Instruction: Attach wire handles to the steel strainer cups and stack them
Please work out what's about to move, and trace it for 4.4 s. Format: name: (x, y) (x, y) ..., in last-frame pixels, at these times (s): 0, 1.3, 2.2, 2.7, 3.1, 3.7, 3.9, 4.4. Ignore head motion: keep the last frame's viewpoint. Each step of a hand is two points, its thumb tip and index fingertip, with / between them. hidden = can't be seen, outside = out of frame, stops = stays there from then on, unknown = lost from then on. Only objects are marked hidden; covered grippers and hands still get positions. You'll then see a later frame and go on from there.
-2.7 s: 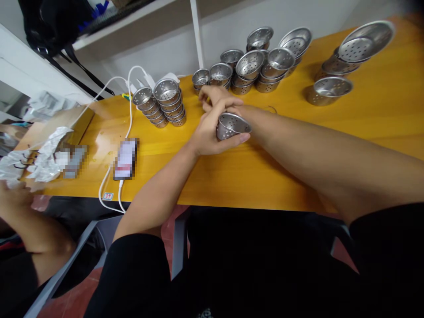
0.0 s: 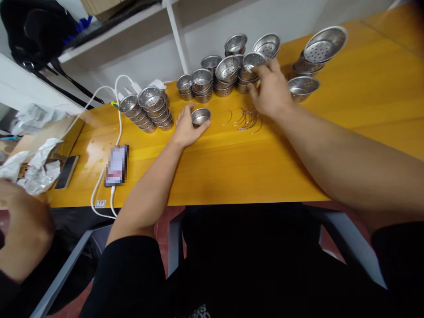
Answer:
steel strainer cup: (252, 64) (206, 109) (203, 110) (197, 105) (198, 110) (199, 111) (201, 111) (204, 114)
steel strainer cup: hidden (253, 75) (253, 75) (253, 75) (253, 75) (253, 75) (248, 75) (255, 60)
left hand: (210, 125)/(195, 106) (217, 124)/(207, 97) (216, 125)/(203, 98) (207, 119)/(193, 95) (203, 123)/(193, 102) (204, 124)/(197, 105) (204, 124)/(192, 96) (202, 118)/(190, 92)
right hand: (245, 84)/(245, 73) (210, 128)/(200, 119) (207, 121)/(202, 111) (209, 120)/(212, 109) (213, 124)/(212, 110) (210, 125)/(199, 114) (231, 95)/(232, 82) (243, 73)/(241, 75)

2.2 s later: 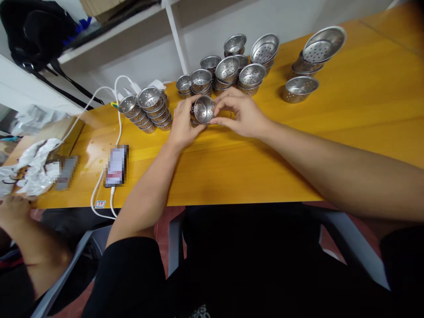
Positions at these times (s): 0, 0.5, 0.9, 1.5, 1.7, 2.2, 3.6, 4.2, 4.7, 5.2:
steel strainer cup: (252, 76) (252, 76) (252, 76) (252, 76) (247, 75) (254, 60) (203, 110) (203, 110) (191, 99) (196, 105)
left hand: (215, 125)/(203, 98) (206, 119)/(192, 96) (203, 123)/(192, 102) (204, 124)/(197, 105) (203, 124)/(191, 96) (202, 118)/(190, 92) (213, 125)/(206, 93) (211, 124)/(209, 95) (200, 116)/(185, 90) (200, 119)/(191, 96)
right hand: (207, 121)/(202, 111) (209, 121)/(211, 109) (213, 124)/(211, 110) (209, 125)/(199, 114) (231, 95)/(232, 82) (243, 73)/(240, 75) (209, 114)/(203, 106) (210, 118)/(210, 116) (214, 109)/(219, 105) (213, 120)/(205, 98)

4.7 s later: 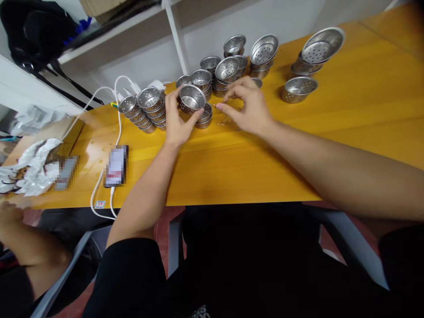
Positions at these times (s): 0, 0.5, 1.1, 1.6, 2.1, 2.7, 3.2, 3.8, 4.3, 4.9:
steel strainer cup: (191, 99) (197, 105) (200, 108) (196, 110) (199, 120) (197, 123) (197, 123) (198, 125) (193, 103) (195, 101)
steel strainer cup: hidden hidden hidden hidden hidden hidden hidden (201, 101) (240, 102) (221, 124)
steel strainer cup: hidden hidden hidden hidden hidden hidden hidden (195, 110) (234, 113) hidden
left hand: (201, 117)/(185, 90) (200, 119)/(191, 96) (204, 122)/(196, 97) (208, 128)/(192, 97) (204, 142)/(204, 117) (206, 145)/(208, 116) (206, 144)/(208, 117) (206, 147)/(209, 120) (205, 119)/(185, 90) (226, 142)/(223, 110)
right hand: (214, 109)/(219, 106) (213, 120)/(205, 98) (210, 125)/(201, 108) (208, 122)/(199, 105) (181, 97)/(174, 98) unknown

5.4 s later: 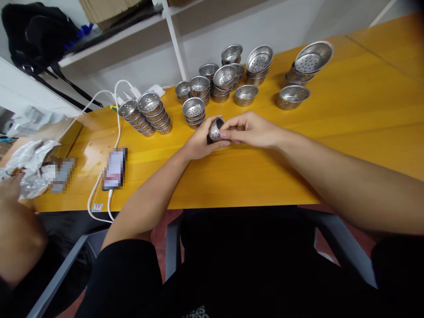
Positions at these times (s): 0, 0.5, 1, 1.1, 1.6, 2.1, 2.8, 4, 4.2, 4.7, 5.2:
steel strainer cup: (215, 130) (214, 126) (216, 128) (216, 130) (213, 128) (183, 98) (197, 105) (201, 105) (198, 102) stops
steel strainer cup: hidden (219, 139) (219, 139) (219, 139) (219, 139) (219, 139) (219, 139) (219, 139) (218, 138) (219, 119) (217, 119)
left hand: (227, 148)/(222, 117) (224, 140)/(215, 112) (225, 146)/(218, 117) (225, 147)/(219, 119) (224, 147)/(215, 118) (196, 115)/(170, 83) (202, 118)/(188, 90) (197, 115)/(191, 89) (185, 109)/(183, 90) (201, 129)/(199, 101) (220, 140)/(217, 101)
right hand: (214, 141)/(220, 140) (223, 131)/(219, 125) (226, 139)/(227, 137) (226, 141)/(230, 138) (228, 128)/(232, 126) (235, 130)/(234, 123) (222, 125)/(214, 107) (215, 134)/(204, 106) (224, 140)/(212, 133) (220, 136)/(218, 131) (218, 142)/(207, 125)

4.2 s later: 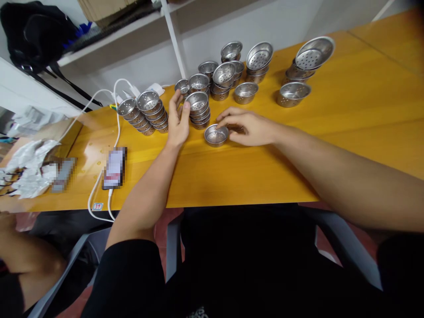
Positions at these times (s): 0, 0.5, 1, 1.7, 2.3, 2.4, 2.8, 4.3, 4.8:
steel strainer cup: (216, 135) (216, 116) (215, 116) (215, 118) (212, 118) (214, 117) (199, 99) stops
left hand: (184, 107)/(182, 88) (200, 127)/(198, 99) (219, 138)/(216, 99) (221, 141)/(221, 104) (218, 138)/(221, 103) (217, 138)/(220, 103) (204, 122)/(182, 82) (202, 106)/(192, 84) (208, 116)/(182, 78)
right hand: (223, 138)/(211, 131) (219, 134)/(217, 129) (217, 140)/(206, 123) (221, 135)/(214, 122) (222, 135)/(225, 126) (225, 136)/(226, 126) (224, 127)/(220, 115) (209, 131)/(201, 92) (212, 132)/(210, 91)

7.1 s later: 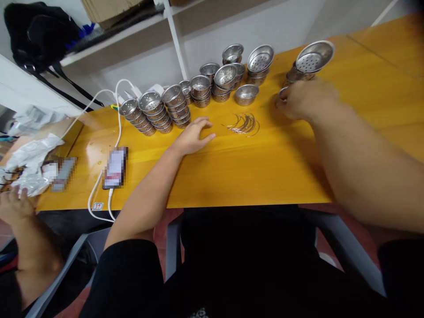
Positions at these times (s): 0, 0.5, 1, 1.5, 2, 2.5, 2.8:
steel strainer cup: (285, 96) (260, 90) (215, 123) (214, 123) (214, 126) (209, 123) (208, 123)
left hand: (211, 136)/(211, 126) (213, 134)/(212, 121) (224, 135)/(216, 104) (219, 136)/(217, 111) (219, 139)/(217, 117) (217, 132)/(206, 115) (213, 132)/(204, 113)
right hand: (274, 102)/(280, 98) (254, 108)/(250, 110) (221, 139)/(214, 137) (215, 134)/(217, 129) (215, 135)/(221, 133) (231, 133)/(238, 128) (231, 127)/(229, 126)

